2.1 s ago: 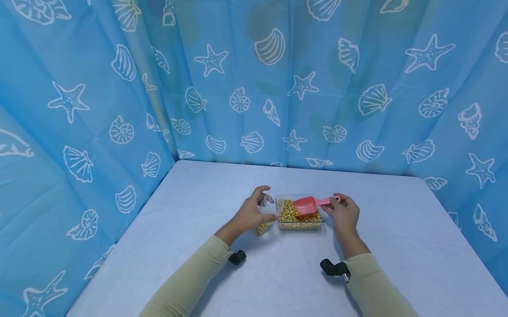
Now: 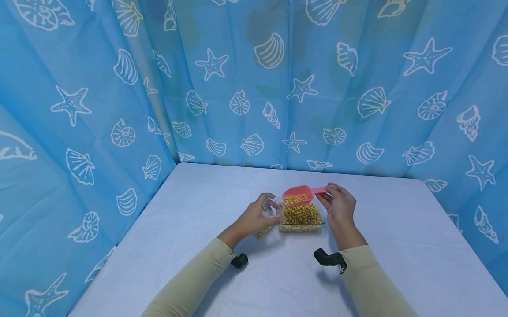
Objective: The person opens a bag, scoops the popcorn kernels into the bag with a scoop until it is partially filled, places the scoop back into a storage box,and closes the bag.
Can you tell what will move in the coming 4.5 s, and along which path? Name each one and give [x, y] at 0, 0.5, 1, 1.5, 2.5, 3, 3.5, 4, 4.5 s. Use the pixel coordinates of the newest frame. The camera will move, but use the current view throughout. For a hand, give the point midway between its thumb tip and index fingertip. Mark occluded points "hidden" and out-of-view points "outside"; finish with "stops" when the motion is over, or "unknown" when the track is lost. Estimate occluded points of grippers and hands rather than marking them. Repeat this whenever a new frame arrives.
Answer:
pink plastic scoop: [301, 194] [298, 195] [297, 196] [296, 195] [295, 194] [296, 193] [293, 194] [301, 194] [320, 202]
left hand: [282, 205] [282, 206] [282, 206] [282, 206] [282, 205] [283, 205] [283, 205] [278, 202] [273, 198]
right hand: [329, 183] [325, 181] [324, 179] [322, 177] [322, 176] [321, 175] [320, 174] [328, 175] [332, 177]

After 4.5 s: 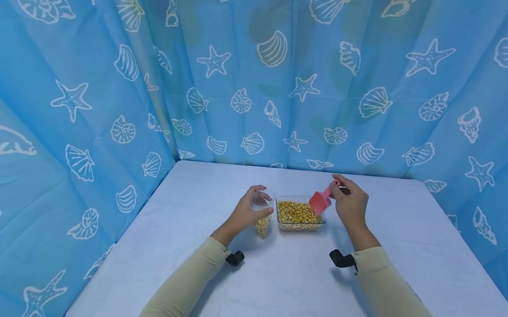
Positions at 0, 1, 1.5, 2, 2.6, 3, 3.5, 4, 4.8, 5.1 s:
pink plastic scoop: [321, 202] [311, 210] [301, 210] [300, 210] [307, 202] [307, 196] [299, 194] [296, 193] [293, 189] [299, 186]
left hand: [274, 197] [276, 198] [276, 199] [277, 200] [279, 201] [283, 204] [285, 205] [286, 206] [285, 203] [283, 202]
right hand: [333, 177] [335, 190] [325, 191] [325, 194] [335, 193] [336, 183] [327, 176] [322, 172] [319, 167] [327, 167]

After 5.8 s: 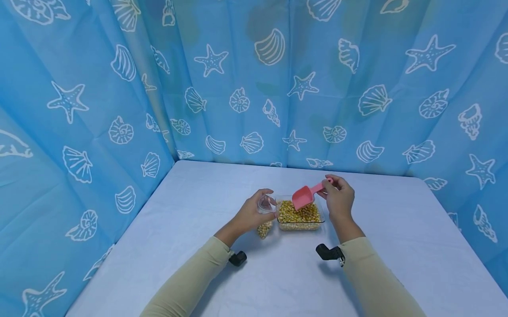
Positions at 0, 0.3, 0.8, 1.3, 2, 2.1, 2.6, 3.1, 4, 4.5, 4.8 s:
pink plastic scoop: [305, 196] [303, 199] [301, 201] [297, 205] [302, 202] [304, 202] [304, 195] [298, 193] [294, 192] stops
right hand: [326, 176] [326, 178] [324, 183] [318, 187] [328, 190] [330, 191] [332, 182] [326, 176] [321, 173] stops

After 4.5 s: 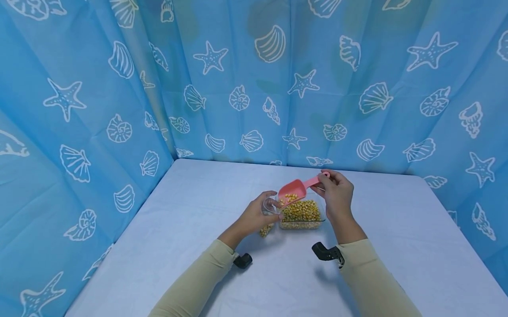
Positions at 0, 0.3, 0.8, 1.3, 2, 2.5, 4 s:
pink plastic scoop: [294, 191] [293, 190] [290, 188] [302, 190] [311, 208] [308, 209] [304, 201]
left hand: [284, 202] [281, 200] [280, 198] [276, 194] [278, 195] stops
right hand: [322, 171] [320, 169] [317, 167] [330, 170] [334, 186] [333, 194] [329, 192]

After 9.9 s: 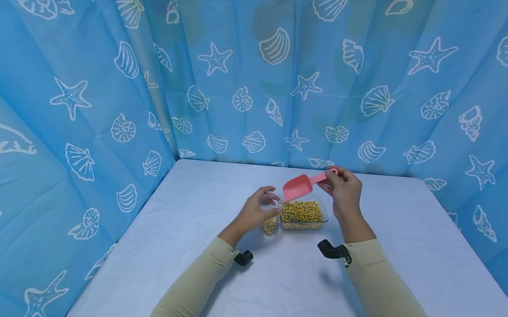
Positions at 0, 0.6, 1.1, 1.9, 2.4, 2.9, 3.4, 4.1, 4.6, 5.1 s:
pink plastic scoop: [300, 187] [304, 197] [302, 199] [299, 201] [301, 201] [304, 199] [305, 191] [300, 187] [296, 190] [296, 190]
right hand: [329, 168] [331, 179] [325, 182] [322, 188] [327, 189] [331, 190] [333, 180] [327, 172] [323, 172] [321, 170]

